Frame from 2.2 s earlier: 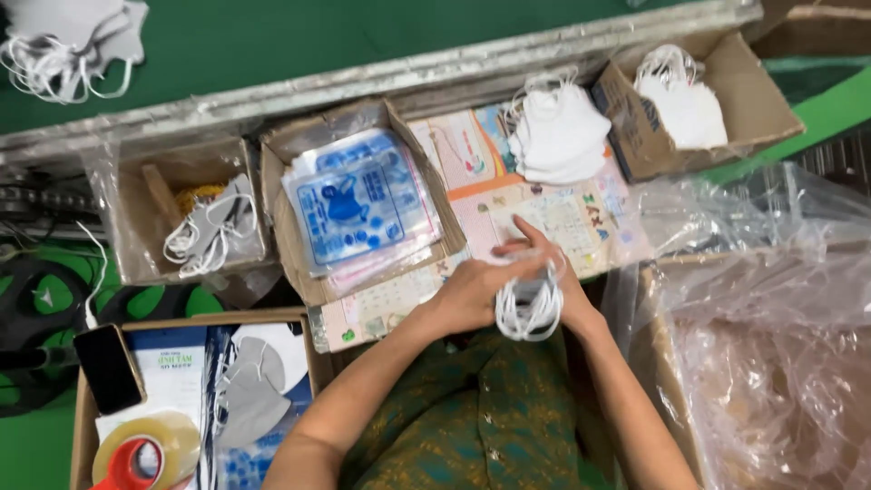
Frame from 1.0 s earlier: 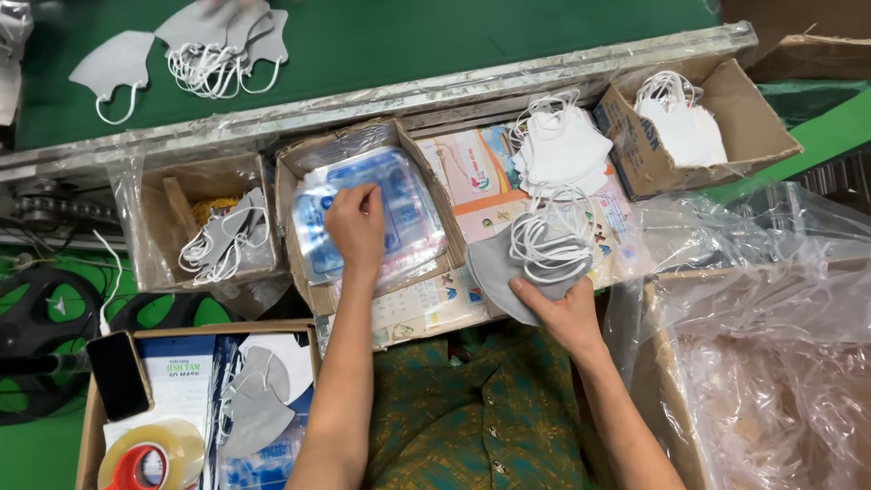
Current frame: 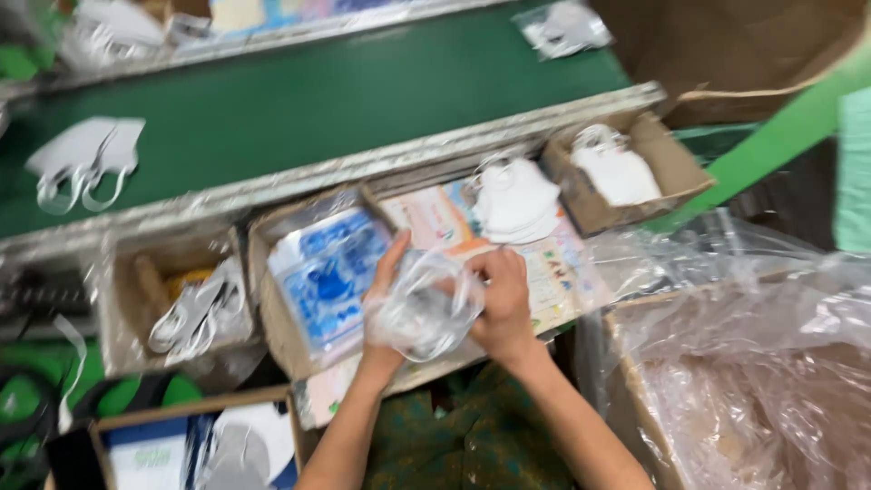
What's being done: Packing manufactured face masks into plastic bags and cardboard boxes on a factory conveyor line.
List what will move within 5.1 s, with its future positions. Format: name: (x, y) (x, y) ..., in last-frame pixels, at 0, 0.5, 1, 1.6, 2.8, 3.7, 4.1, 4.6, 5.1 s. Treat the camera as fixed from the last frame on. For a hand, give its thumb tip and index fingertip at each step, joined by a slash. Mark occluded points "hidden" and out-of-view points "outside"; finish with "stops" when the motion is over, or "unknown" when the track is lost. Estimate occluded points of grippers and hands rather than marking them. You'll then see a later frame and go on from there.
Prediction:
stack of grey face masks: (427, 308) (507, 300) (491, 309) (489, 379) (496, 392) (521, 368) (523, 397) (478, 300) (500, 63)
clear printed plastic bag: (425, 305) (503, 298) (494, 311) (491, 376) (498, 384) (524, 360) (518, 390) (475, 298) (502, 66)
stack of grey face masks: (88, 152) (88, 152) (88, 152) (88, 152) (88, 152) (88, 152) (88, 152) (88, 152) (188, 115)
left hand: (435, 297)/(405, 249) (464, 327)/(461, 259) (510, 332)/(517, 308) (504, 351)/(514, 328) (505, 372)/(511, 312) (526, 341)/(526, 288) (465, 326)/(490, 310) (418, 248)/(409, 240) (250, 143)/(182, 96)
right hand: (448, 299)/(443, 281) (551, 325)/(544, 305) (527, 326)/(524, 318) (509, 354)/(509, 342) (522, 313)/(530, 306) (588, 342)/(573, 291) (591, 343)/(569, 323) (512, 260)/(543, 262) (481, 205)/(476, 180)

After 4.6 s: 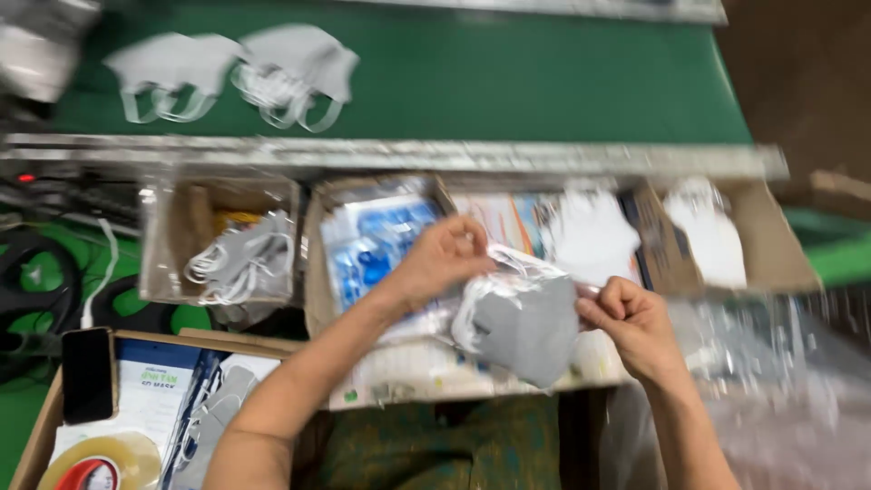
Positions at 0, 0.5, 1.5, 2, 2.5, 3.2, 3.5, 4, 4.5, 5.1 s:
stack of grey face masks: (520, 320) (630, 73) (630, 73) (630, 73) (630, 73) (630, 73) (630, 73) hidden hidden hidden
clear printed plastic bag: (517, 317) (631, 77) (631, 77) (631, 77) (631, 77) (631, 77) (631, 77) hidden hidden hidden
stack of grey face masks: (295, 71) (283, 47) (725, 486) (549, 334) (523, 375) (532, 407) (542, 365) (557, 378) (509, 318) (554, 367)
clear printed plastic bag: (374, 259) (374, 259) (374, 259) (374, 259) (374, 259) (374, 259) (374, 259) (373, 282) (417, 271) (533, 339)
left hand: (491, 267)/(483, 254) (336, 91)/(280, 23) (456, 342)/(484, 301) (528, 356)/(521, 324) (517, 394)/(497, 323) (499, 415)/(508, 404) (456, 294)/(457, 285) (399, 253)/(395, 251) (440, 312)/(441, 303) (531, 377)/(542, 332)
right hand: (584, 304)/(620, 319) (569, 234)/(569, 204) (623, 388)/(638, 333) (568, 353)/(591, 325) (522, 380)/(548, 328) (506, 401)/(537, 320) (517, 388)/(525, 357) (536, 391)/(548, 379) (496, 330)/(512, 299) (584, 366)/(578, 355)

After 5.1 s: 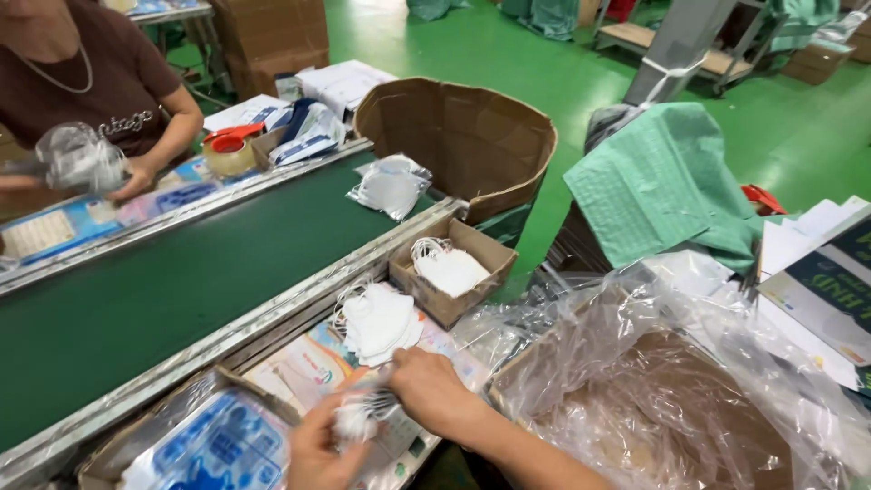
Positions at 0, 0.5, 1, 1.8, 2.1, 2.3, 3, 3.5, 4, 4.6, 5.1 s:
stack of grey face masks: (367, 407) (380, 444) (411, 446) (416, 456) (415, 476) (427, 480) (424, 435) (442, 466) (392, 271) hidden hidden
clear printed plastic bag: (365, 407) (380, 441) (411, 444) (410, 441) (416, 466) (430, 466) (422, 425) (440, 465) (392, 269) hidden hidden
left hand: (368, 432)/(354, 393) (374, 468)/(381, 424) (402, 461)/(404, 420) (398, 425)/(387, 370) (413, 444)/(399, 380) (423, 470)/(416, 398) (413, 427)/(389, 373) (361, 428)/(377, 424) (276, 355)/(258, 338) (307, 398)/(298, 377) (317, 400)/(311, 381)
right hand: (401, 391)/(392, 388) (411, 448)/(403, 425) (429, 440)/(425, 416) (440, 377)/(431, 364) (405, 386)/(398, 371) (462, 377)/(467, 367) (475, 408)/(460, 372) (497, 402)/(482, 410) (439, 252)/(459, 252) (448, 227)/(442, 221) (441, 234)/(442, 230)

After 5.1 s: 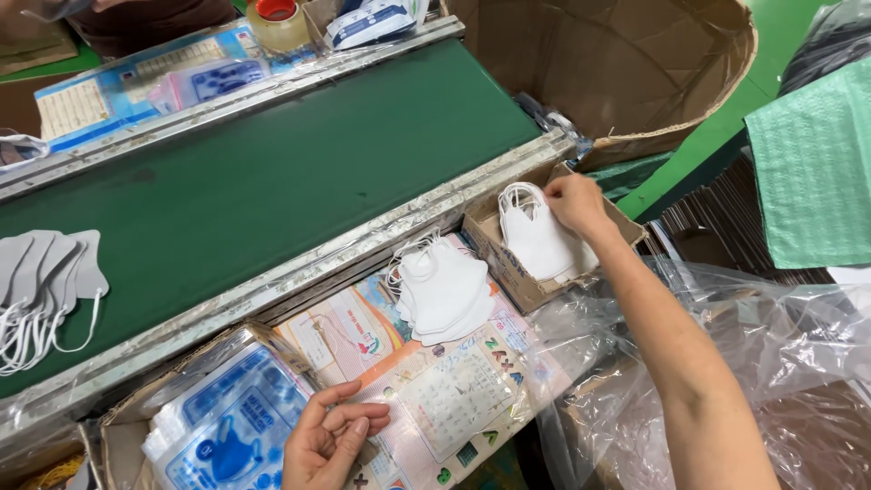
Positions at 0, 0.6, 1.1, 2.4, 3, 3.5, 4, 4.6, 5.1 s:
keychain with red and dark tag: hidden (522, 203) (427, 488) hidden hidden hidden outside (318, 365) (356, 346)
left hand: (358, 419)/(355, 388) (411, 401)/(399, 353) (428, 474)/(426, 463) unknown
right hand: (544, 205)/(545, 197) (541, 187)/(535, 180) outside unknown

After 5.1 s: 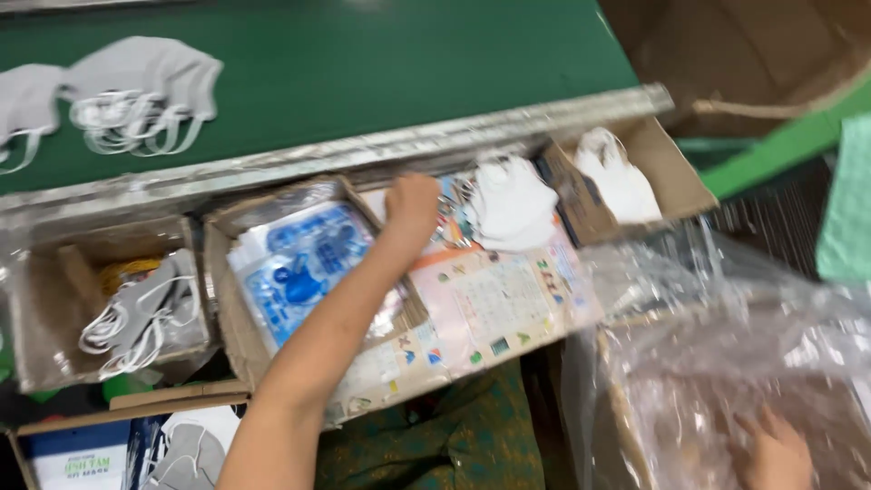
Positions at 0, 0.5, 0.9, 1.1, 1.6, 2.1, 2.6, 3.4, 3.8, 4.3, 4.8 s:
keychain with red and dark tag: (450, 218) (442, 239) stops
stack of grey face masks: (144, 88) (155, 90) (258, 82) (420, 259) (623, 376) (458, 375) (474, 387) (494, 342) (498, 361) (446, 309) (450, 372)
clear printed plastic bag: (302, 282) (302, 282) (302, 282) (302, 282) (302, 282) (302, 282) (302, 282) (302, 282) (300, 310) (332, 317) (448, 370)
left hand: (423, 202)/(427, 197) (233, 122)/(149, 48) (246, 120)/(246, 105) (392, 285)/(385, 243) (446, 439)/(448, 354) (437, 396)/(427, 346) (456, 389)/(438, 329) (351, 263)/(336, 269) (318, 266)/(313, 268) (362, 331)/(357, 329) (447, 396)/(451, 366)
right hand: (752, 427)/(745, 415) (691, 324)/(689, 306) (566, 326)/(585, 287) (496, 315)/(522, 230) (609, 375)/(645, 346) (504, 378)/(578, 310) (472, 383)/(467, 341) (473, 366)/(486, 336) (485, 382)/(497, 358) (438, 332)/(449, 299) (502, 370)/(492, 349)

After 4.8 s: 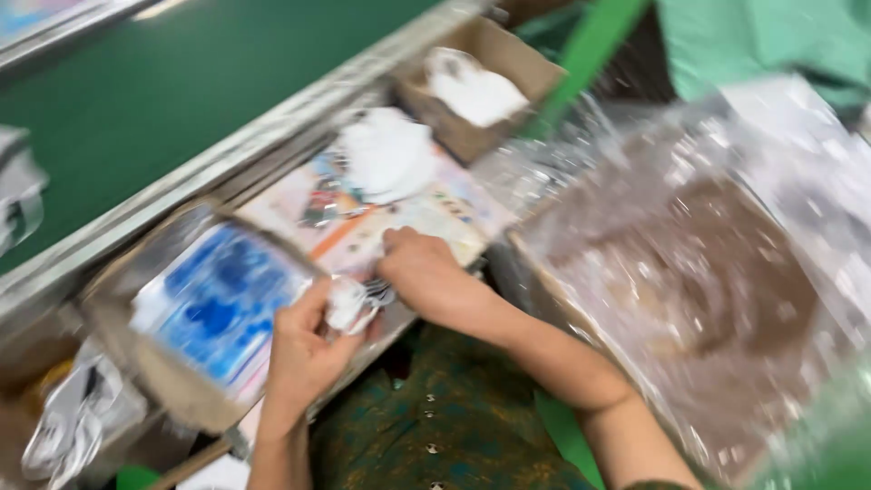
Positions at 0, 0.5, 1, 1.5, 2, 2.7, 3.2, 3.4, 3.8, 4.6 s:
stack of grey face masks: (357, 302) (368, 315) (427, 327) (434, 348) (448, 351) (446, 322) (448, 346) (447, 354) (403, 218) hidden
clear printed plastic bag: (357, 302) (373, 311) (427, 322) (424, 337) (445, 342) (440, 314) (440, 344) (441, 351) (402, 217) hidden
left hand: (363, 323)/(355, 297) (381, 338)/(377, 300) (419, 337)/(415, 302) (421, 333)/(409, 267) (442, 346)/(433, 274) (432, 316)/(409, 253) (375, 313)/(399, 289) (371, 311)/(381, 316) (302, 247)/(281, 230) (18, 210)/outside
right hand: (402, 281)/(385, 267) (397, 332)/(393, 311) (445, 320)/(444, 301) (463, 276)/(454, 261) (535, 250)/(540, 242) (509, 300)/(496, 252) (509, 299)/(488, 284) (519, 291)/(514, 306) (463, 183)/(477, 182) (396, 206)/(380, 199)

